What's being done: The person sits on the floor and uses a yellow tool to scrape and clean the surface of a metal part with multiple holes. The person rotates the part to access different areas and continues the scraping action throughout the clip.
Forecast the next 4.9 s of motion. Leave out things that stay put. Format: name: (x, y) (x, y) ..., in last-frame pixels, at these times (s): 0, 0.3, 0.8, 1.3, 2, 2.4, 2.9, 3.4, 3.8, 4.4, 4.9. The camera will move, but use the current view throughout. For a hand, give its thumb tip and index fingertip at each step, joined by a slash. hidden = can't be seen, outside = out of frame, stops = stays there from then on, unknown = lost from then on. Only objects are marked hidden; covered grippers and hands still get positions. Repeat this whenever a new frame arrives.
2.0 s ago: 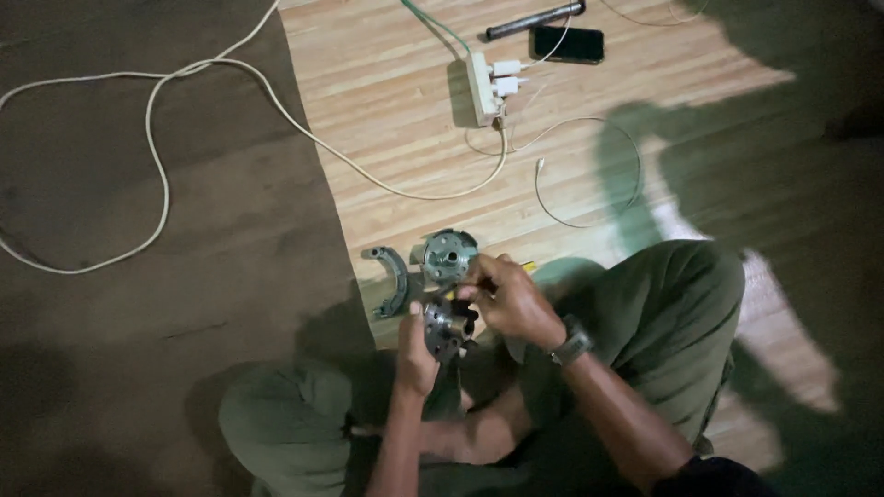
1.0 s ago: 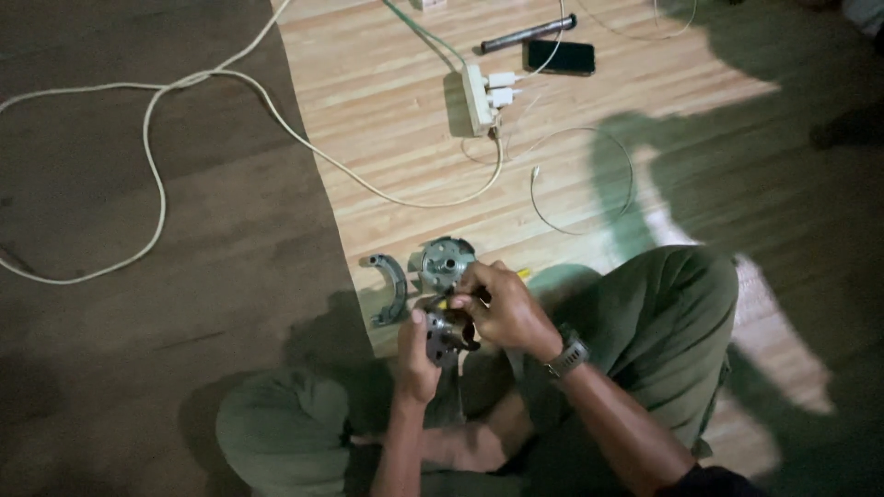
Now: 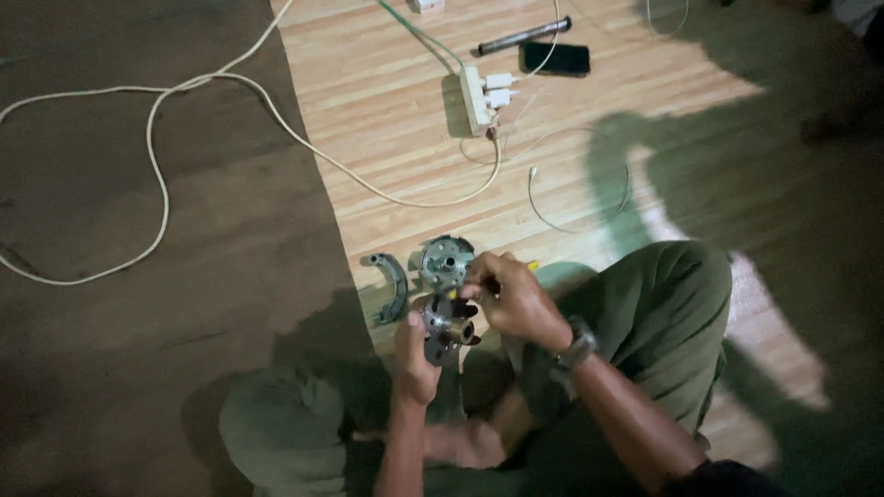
round metal plate with holes and central shaft: (447, 329) (442, 334) (421, 314) (423, 310) (430, 307) (431, 305) (436, 313) (437, 308) (434, 311) stops
yellow-handled brush tool: (456, 293) (447, 300) (490, 261) (457, 281) (441, 288) (446, 285) (453, 290) (449, 294) (441, 300) stops
left hand: (422, 310)/(469, 310) (420, 310)/(466, 306) (362, 309)/(410, 271) (382, 310)/(422, 273) (397, 307)/(435, 281) (401, 303)/(438, 279) (405, 316)/(443, 287) (404, 303)/(444, 279) (401, 307)/(439, 278) (396, 311)/(439, 284) (397, 314)/(439, 285)
right hand: (459, 292)/(469, 285) (450, 299)/(460, 291) (494, 255)/(507, 259) (462, 277)/(478, 275) (445, 283)/(455, 273) (459, 279)/(463, 274) (465, 287)/(471, 282) (461, 286)/(467, 281) (449, 294)/(463, 289) stops

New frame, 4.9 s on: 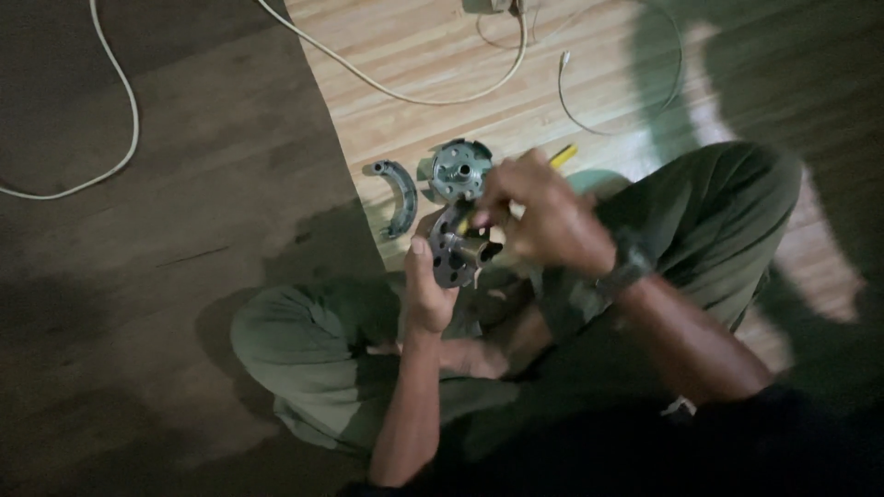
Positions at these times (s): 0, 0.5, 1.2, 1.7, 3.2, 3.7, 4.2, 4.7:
yellow-handled brush tool: (466, 225) (470, 217) (460, 225) (472, 209) (524, 214) (515, 256) (528, 208) (467, 214)
left hand: (418, 244)/(465, 210) (417, 241)/(468, 215) (421, 240)/(468, 211) (424, 240)/(465, 215) (398, 248)/(440, 195) (398, 259)/(429, 186) (375, 238)/(454, 188) (392, 235)/(441, 194)
right hand: (475, 214)/(489, 218) (489, 204)/(498, 211) (471, 216)/(482, 212) (482, 196)/(491, 194) (519, 221)/(505, 217) (469, 273)/(467, 228) (524, 239)/(515, 181) (482, 209)/(493, 206)

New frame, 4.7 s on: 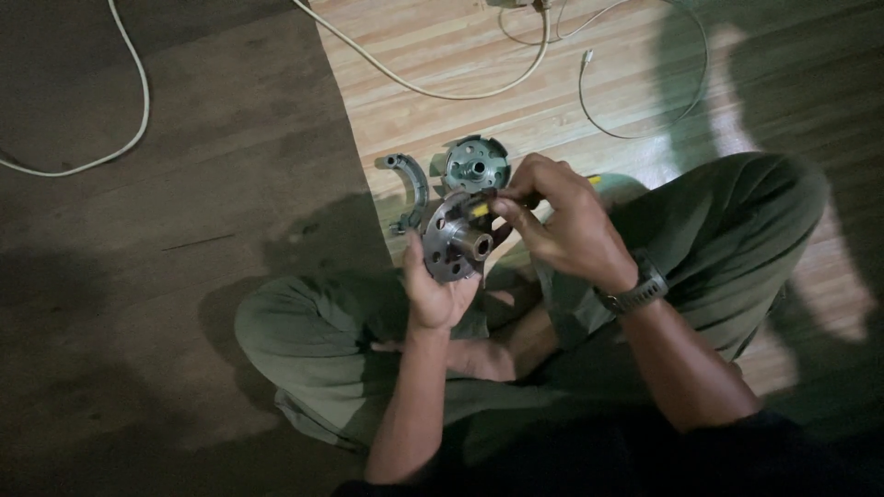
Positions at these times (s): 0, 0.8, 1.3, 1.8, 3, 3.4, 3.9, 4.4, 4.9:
yellow-handled brush tool: (482, 210) (473, 220) (485, 210) (469, 220) (474, 212) (481, 203) (490, 202) (548, 178) (520, 224)
left hand: (403, 228)/(456, 188) (418, 231)/(458, 212) (424, 237)/(459, 219) (425, 236)/(466, 208) (424, 231)/(468, 204) (422, 230)/(465, 210) (419, 229)/(474, 206) (397, 229)/(436, 190) (412, 241)/(443, 174)
right hand: (498, 205)/(510, 202) (481, 214)/(497, 207) (493, 203)/(508, 200) (482, 210)/(491, 209) (484, 202)/(495, 203) (494, 192)/(508, 194) (497, 196)/(519, 193) (557, 181)/(552, 185) (470, 254)/(490, 219)

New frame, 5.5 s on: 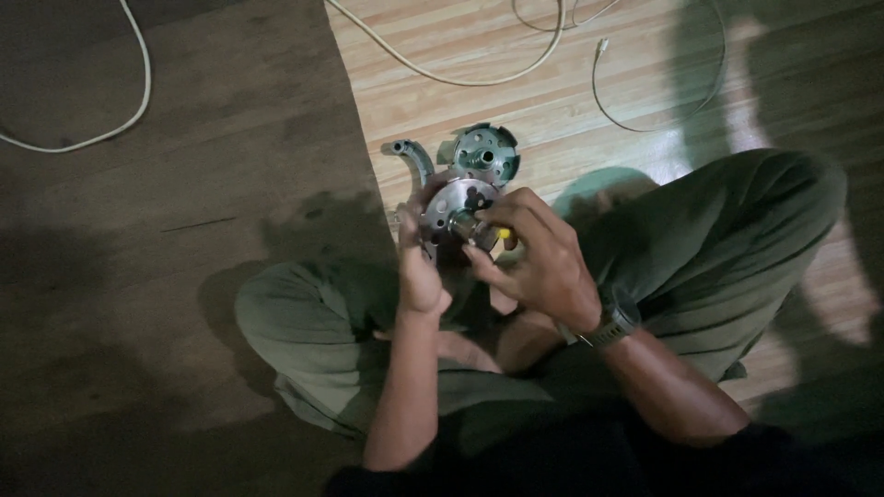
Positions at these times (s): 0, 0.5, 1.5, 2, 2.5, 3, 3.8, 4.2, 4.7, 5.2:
round metal plate with holes and central shaft: (460, 221) (458, 224) (464, 236) (466, 237) (465, 232) (464, 230) (468, 232) (468, 233) stops
yellow-handled brush tool: (504, 233) (493, 189) (475, 225) (479, 217) (470, 222) (475, 213) (470, 222) (472, 215) (483, 197) (476, 218)
left hand: (399, 211)/(439, 172) (396, 203)/(455, 177) (426, 209)/(470, 192) (427, 220)/(467, 202) (425, 217)/(467, 205) (427, 223)/(468, 194) (435, 217)/(475, 198) (434, 224)/(469, 195) (436, 226)/(470, 202) (441, 229)/(484, 205)
right hand: (464, 248)/(480, 212) (506, 191)/(517, 179) (480, 217)/(497, 203) (487, 211)/(503, 204) (483, 213)/(486, 204) (494, 202)/(494, 201) (481, 212)/(493, 207) (486, 200)/(491, 198) (498, 184)/(502, 177) (489, 215)/(495, 201)

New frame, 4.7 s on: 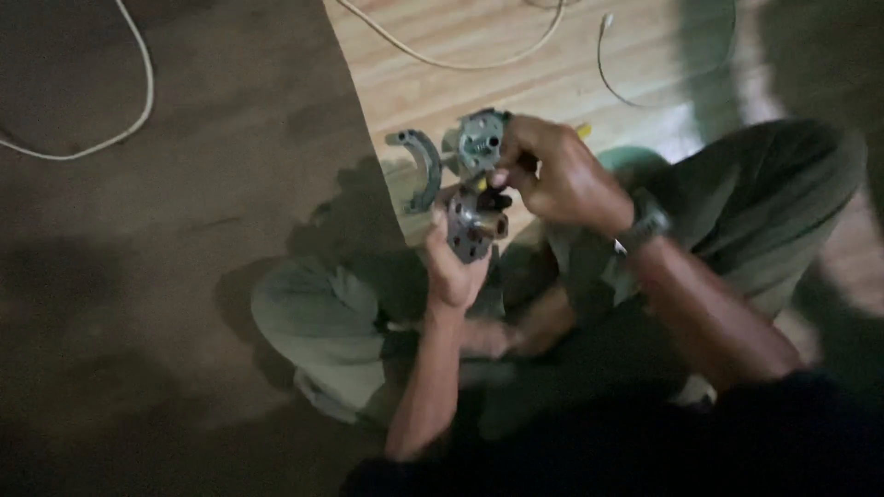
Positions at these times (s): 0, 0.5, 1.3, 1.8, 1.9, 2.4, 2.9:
round metal plate with holes and central shaft: (472, 224) (477, 224) (465, 210) (468, 210) (471, 211) (462, 228) (450, 224)
yellow-handled brush tool: (483, 184) (477, 205) (521, 216) (509, 229) (510, 234) (514, 197) (491, 193)
left hand: (437, 215)/(471, 189) (443, 218)/(485, 192) (406, 225)/(445, 188) (451, 212)/(455, 187) (444, 206)/(458, 197) (404, 211)/(457, 183) (395, 214)/(432, 171)
right hand: (499, 169)/(503, 162) (490, 201)/(496, 187) (478, 254)/(491, 188) (480, 241)/(480, 206) (488, 243)/(481, 209) (498, 263)/(505, 188) (505, 193)/(510, 180)

